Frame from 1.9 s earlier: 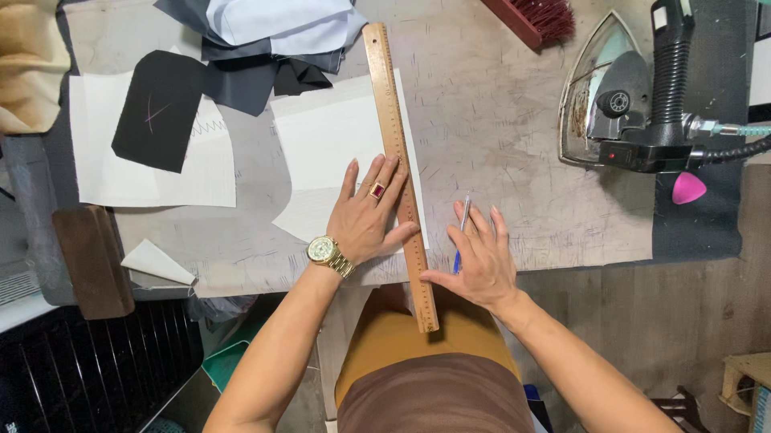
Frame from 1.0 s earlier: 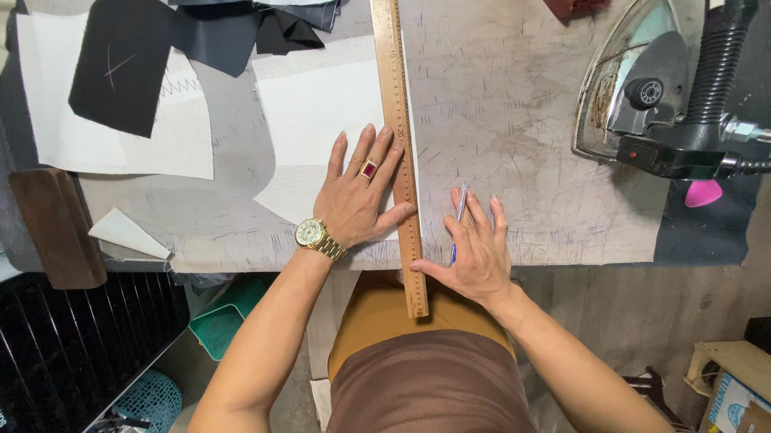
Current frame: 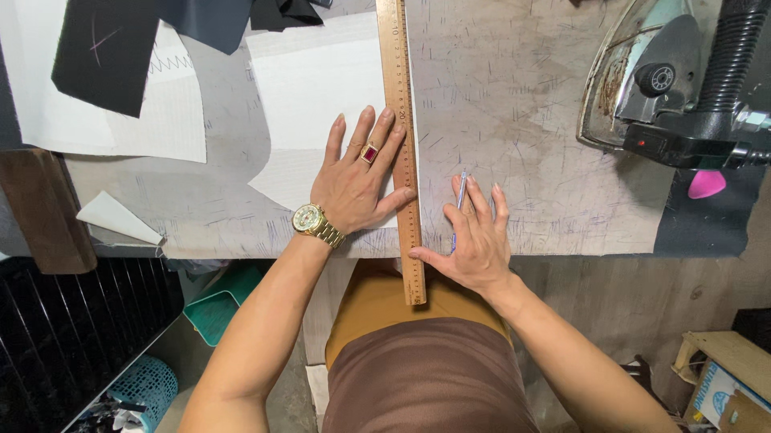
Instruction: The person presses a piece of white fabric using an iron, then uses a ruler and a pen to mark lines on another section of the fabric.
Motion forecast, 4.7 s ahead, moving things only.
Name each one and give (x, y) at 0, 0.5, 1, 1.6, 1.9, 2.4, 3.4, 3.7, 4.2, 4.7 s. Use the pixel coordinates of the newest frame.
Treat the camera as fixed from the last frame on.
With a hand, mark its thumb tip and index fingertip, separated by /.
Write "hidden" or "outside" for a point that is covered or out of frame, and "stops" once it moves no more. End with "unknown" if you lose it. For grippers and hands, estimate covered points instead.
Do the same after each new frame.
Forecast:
blue ballpoint pen: (459, 210) (459, 210) (461, 211) (462, 199) (456, 196) (447, 218) (446, 167) (450, 134) (437, 47) (437, 29)
left hand: (417, 193)/(405, 126) (418, 196)/(406, 127) (420, 196)/(407, 125) (411, 217)/(401, 127) stops

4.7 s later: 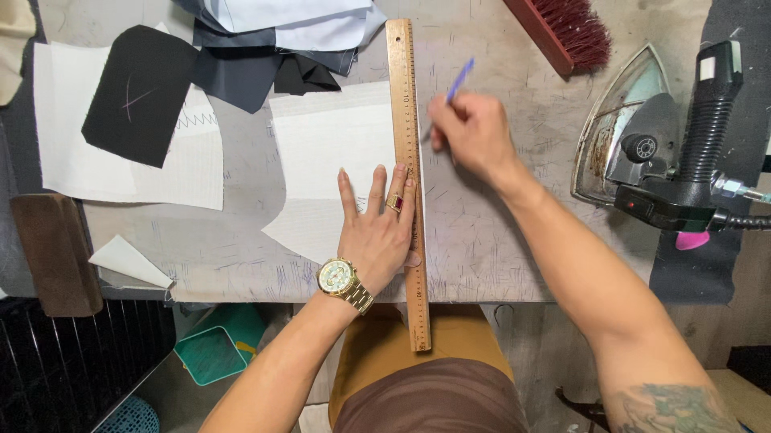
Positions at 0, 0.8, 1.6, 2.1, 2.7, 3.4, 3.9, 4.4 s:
wooden ruler: (410, 186) (410, 190) (410, 190) (411, 190) (411, 188) (411, 189) (410, 191) (408, 203)
blue ballpoint pen: (448, 99) (479, 284) (458, 273) stops
right hand: (428, 113)/(427, 137) (464, 286)/(460, 273) (422, 306)/(443, 268) unknown

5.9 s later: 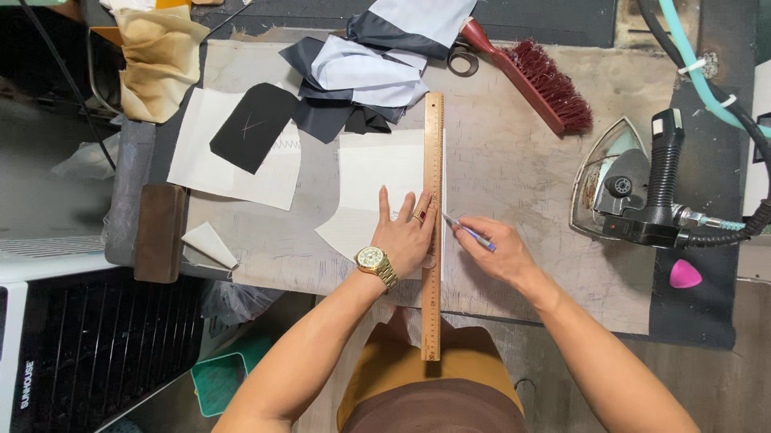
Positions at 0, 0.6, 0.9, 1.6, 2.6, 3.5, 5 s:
blue ballpoint pen: (470, 233) (471, 237) (465, 258) (471, 152) (462, 189) (466, 327) (440, 242)
white fabric panel: (385, 202) (385, 202) (385, 202) (385, 202) (385, 202) (385, 202) (456, 232)
right hand: (458, 234)/(458, 223) (454, 243)/(450, 240) (452, 260)/(451, 248) (457, 163)/(454, 164) (448, 190)/(451, 182) (449, 316)/(448, 312) (425, 235)/(439, 225)

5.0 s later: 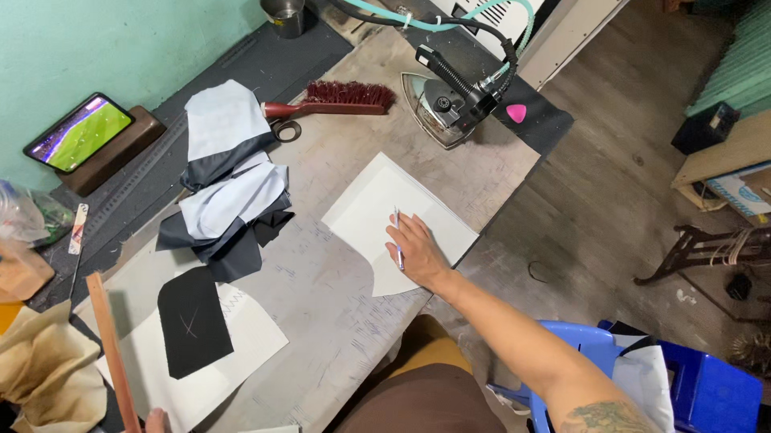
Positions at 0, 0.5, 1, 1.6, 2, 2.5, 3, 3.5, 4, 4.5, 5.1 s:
wooden ruler: hidden hidden (87, 391) (305, 322) (362, 294) (365, 269) (366, 261) stops
blue ballpoint pen: (399, 238) (439, 224) (404, 224) (356, 272) (399, 274) (420, 297) stops
white fabric panel: (398, 225) (430, 215) (439, 211) stops
white fabric panel: hidden hidden (71, 313) (329, 280) (321, 279) stops
black fabric piece with chalk X: hidden hidden (190, 358) (151, 402) stops
right hand: (386, 246)/(386, 231) (424, 230)/(425, 216) (391, 239)/(386, 226) (348, 291)/(343, 279) (387, 284)/(385, 273) (403, 333)/(404, 291) stops

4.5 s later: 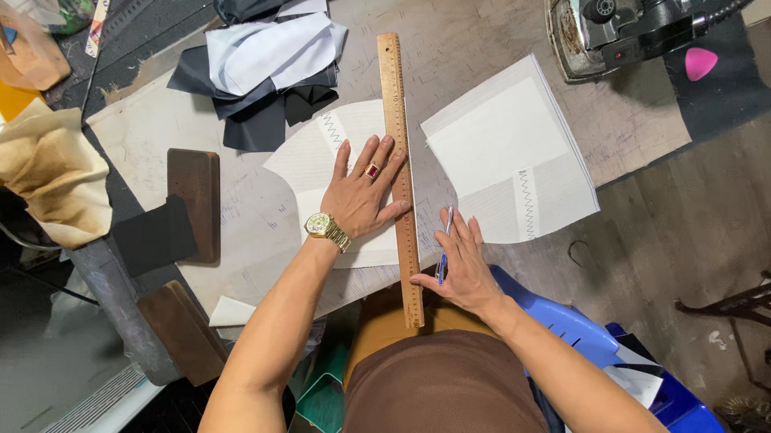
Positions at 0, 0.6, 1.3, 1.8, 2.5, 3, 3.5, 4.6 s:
blue ballpoint pen: (446, 247) (446, 246) (444, 246) (455, 234) (448, 268) (447, 273) (445, 247) (436, 157)
right hand: (409, 278)/(431, 238) (409, 278)/(432, 237) (409, 279)/(432, 239) (434, 229)/(434, 222) (433, 276)/(424, 274) (432, 284)/(426, 282) (430, 239)/(423, 233) (415, 172)/(411, 174)

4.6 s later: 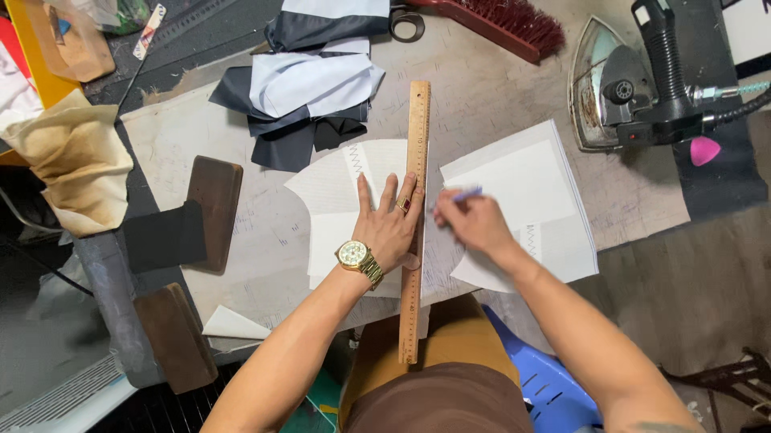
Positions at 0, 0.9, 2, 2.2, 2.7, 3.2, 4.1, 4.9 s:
blue ballpoint pen: (455, 200) (437, 293) stops
left hand: (416, 271)/(420, 190) (421, 259)/(417, 204) (419, 251)/(416, 203) (419, 251)/(416, 202) (417, 249)/(415, 201) stops
right hand: (434, 211)/(429, 212) (405, 321)/(426, 279) (407, 325)/(428, 285) (407, 327)/(429, 284) (406, 329)/(428, 282) stops

